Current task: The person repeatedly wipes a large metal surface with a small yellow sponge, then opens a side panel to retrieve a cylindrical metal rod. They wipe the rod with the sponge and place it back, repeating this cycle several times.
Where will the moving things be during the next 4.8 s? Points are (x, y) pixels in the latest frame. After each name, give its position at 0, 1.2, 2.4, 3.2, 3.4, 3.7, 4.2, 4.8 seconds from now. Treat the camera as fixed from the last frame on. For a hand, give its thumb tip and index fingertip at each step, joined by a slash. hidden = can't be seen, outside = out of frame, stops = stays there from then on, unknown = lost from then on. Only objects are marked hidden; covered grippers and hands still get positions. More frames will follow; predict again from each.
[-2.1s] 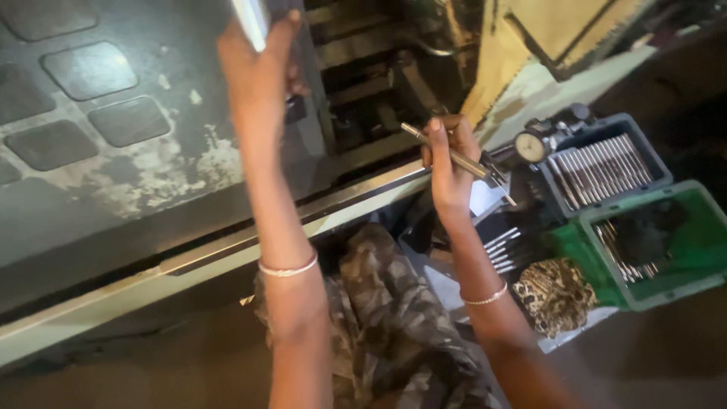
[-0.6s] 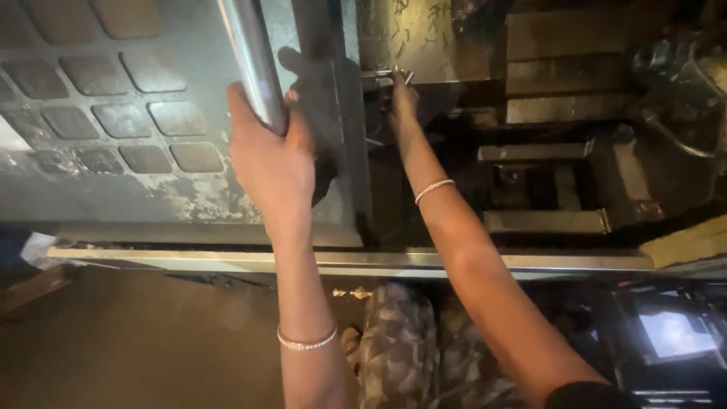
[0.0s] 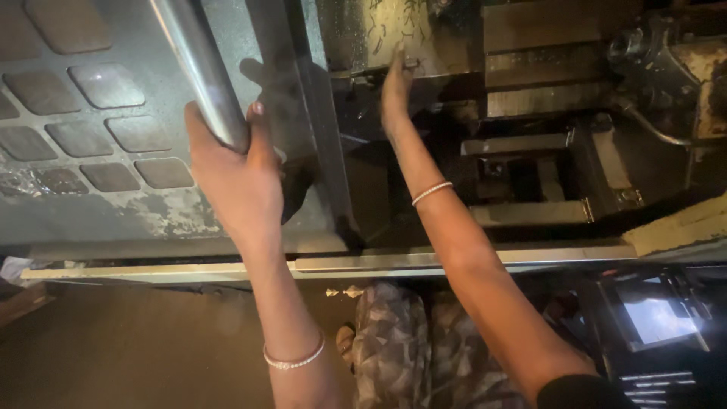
grey sliding machine door with steel handle: (159, 148) (159, 136) (170, 124) (161, 144) (153, 157) (166, 161) (254, 177) (405, 166)
stepped steel rod: hidden (359, 68) (358, 68) (360, 84) (360, 84) (360, 84) hidden hidden
stepped steel rod: (354, 73) (396, 78) (390, 70) (396, 183) (428, 192) (512, 243) (717, 382) outside
left hand: (258, 103)/(232, 112) (258, 103)/(234, 112) (274, 96)/(249, 110) (265, 103)/(245, 101) (254, 118)/(238, 94) (248, 134)/(247, 115) (333, 133)/(328, 113) (689, 93)/(647, 76)
right hand: (401, 46)/(405, 56) (377, 73)/(381, 66) (379, 58)/(376, 66) (397, 131)/(395, 140) (416, 150)/(417, 158) (468, 199)/(477, 197) (600, 256)/(624, 256) outside

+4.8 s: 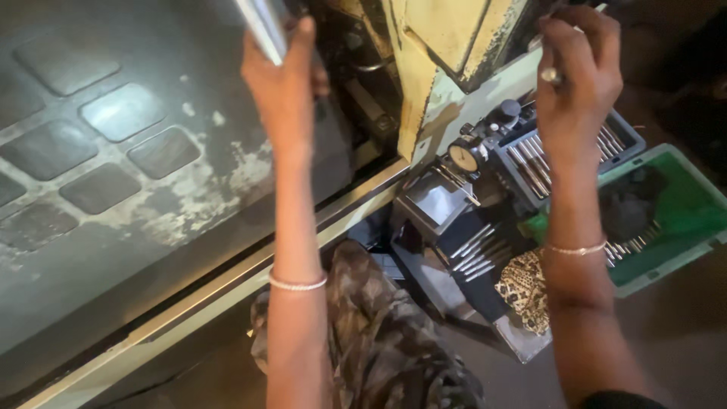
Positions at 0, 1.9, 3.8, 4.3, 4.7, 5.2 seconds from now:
grey sliding machine door with steel handle: (142, 159) hidden hidden hidden hidden (191, 153)
stepped steel rod: (551, 75) (448, 185) (455, 182) (456, 176) (450, 173) (431, 206)
right hand: (548, 45)/(545, 31) (433, 195)/(435, 190) (441, 192)/(444, 188) (459, 177)/(467, 157) (469, 175)/(466, 163) (434, 203)/(438, 190)

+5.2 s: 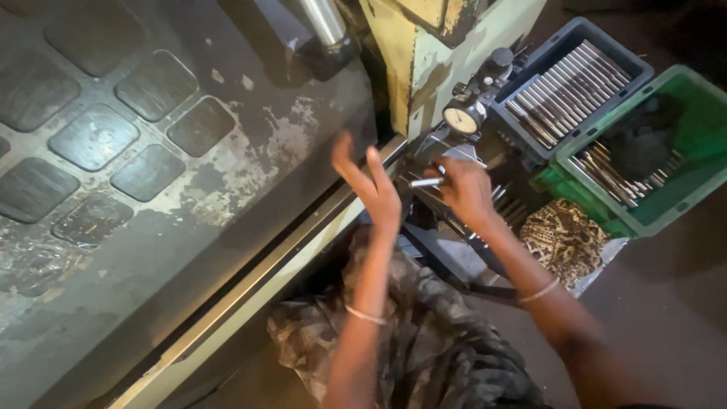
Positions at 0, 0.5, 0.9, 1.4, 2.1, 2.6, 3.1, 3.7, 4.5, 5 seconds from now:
stepped steel rod: (432, 182) (437, 177) (435, 171) (405, 193) (412, 219) (411, 243) (417, 245) (423, 219) (419, 235) (412, 240)
small brownish snap gauge: (420, 191) (415, 174) (418, 169) (416, 177) (411, 211) (411, 222) (406, 230) (414, 212) (417, 222) (404, 231)
dark slotted gauge plate: hidden (402, 199) (419, 212) (392, 240) (400, 244) hidden hidden hidden hidden hidden
left hand: (368, 147)/(347, 131) (377, 189)/(386, 182) (409, 187)/(423, 197) (387, 193)/(401, 207) (398, 197)/(414, 211) (402, 206)/(415, 221) (404, 217)/(414, 234) (408, 193)/(414, 210) (411, 199)/(416, 221) (402, 220)/(408, 239)
right hand: (435, 178)/(437, 164) (428, 180)/(427, 173) (422, 180)/(426, 188) (415, 200)/(421, 197) (422, 229)/(429, 229) (419, 246)/(418, 240) (409, 262)/(401, 251) (415, 237)/(417, 240) (407, 251)/(407, 242) (408, 259)/(409, 261)

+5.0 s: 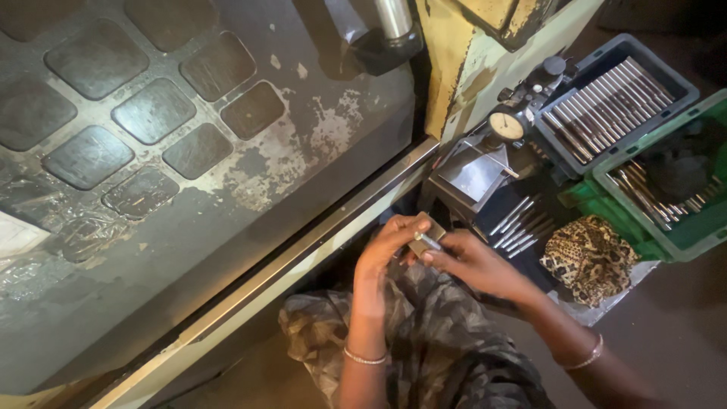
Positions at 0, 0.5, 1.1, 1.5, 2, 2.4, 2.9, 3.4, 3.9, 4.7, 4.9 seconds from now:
stepped steel rod: (432, 243) (445, 253) (421, 247) (475, 185) (467, 176) (459, 193) (454, 205) (449, 203) (520, 202) (436, 237) (440, 229)
small brownish snap gauge: (425, 233) (437, 237) (386, 191) (405, 207) (422, 243) (421, 242) (417, 249) (417, 249) (403, 249) hidden hidden
dark slotted gauge plate: hidden hidden (395, 231) (440, 203) (446, 202) (447, 206) (443, 219) (439, 217) (426, 216) (417, 222) (427, 221)
left hand: (424, 221)/(427, 242) (427, 219)/(432, 241) (368, 188)/(392, 192) (387, 197)/(392, 187) (426, 192)/(440, 211) (429, 194)/(443, 210) (427, 200)/(439, 217) (425, 201)/(434, 217) (416, 205)/(425, 221) (400, 192)/(415, 210) (406, 197)/(421, 210)
right hand: (427, 261)/(426, 263) (446, 268)/(440, 264) (415, 255)/(416, 230) (458, 198)/(458, 202) (475, 184)/(461, 189) (478, 205)/(468, 190) (473, 218)/(465, 206) (461, 223)/(462, 204) (468, 219)/(482, 216) (427, 242)/(433, 217) (432, 238)/(439, 218)

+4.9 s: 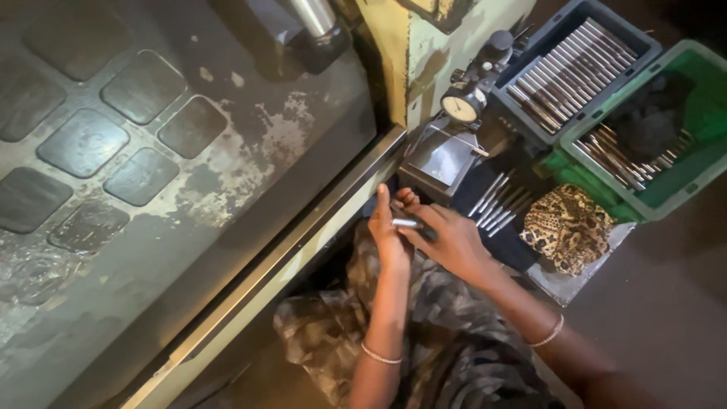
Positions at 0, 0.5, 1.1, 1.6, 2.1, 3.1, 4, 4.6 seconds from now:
stepped steel rod: (409, 224) (480, 127) (514, 106) (532, 105) (534, 115) stops
stepped steel rod: hidden hidden (488, 192) (488, 192) (486, 199) (442, 158) (107, 55) (105, 68)
dark slotted gauge plate: (404, 212) (413, 197) (439, 201) hidden hidden hidden hidden hidden
left hand: (380, 192)/(397, 203) (406, 191)/(399, 179) (435, 190)/(434, 180) (450, 197)/(450, 189) (477, 219)/(465, 207) (391, 193)/(370, 158) (5, 84)/outside (6, 85)/outside
right hand: (407, 232)/(412, 210) (469, 136)/(476, 133) (504, 119)/(511, 116) (529, 109)/(539, 88) (493, 174)/(507, 161) (438, 154)/(417, 153) (96, 48)/outside (116, 44)/(69, 4)

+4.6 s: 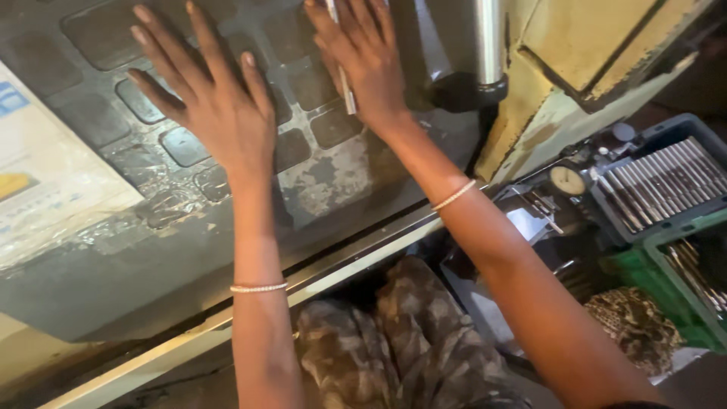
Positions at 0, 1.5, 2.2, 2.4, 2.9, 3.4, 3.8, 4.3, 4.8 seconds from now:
stepped steel rod: (342, 62) (338, 76) (336, 80) (337, 80) (338, 81) stops
left hand: (243, 50)/(192, 6) (244, 52)/(189, 17) (245, 54)/(192, 20) (245, 54)/(194, 21) (247, 56)/(197, 25) stops

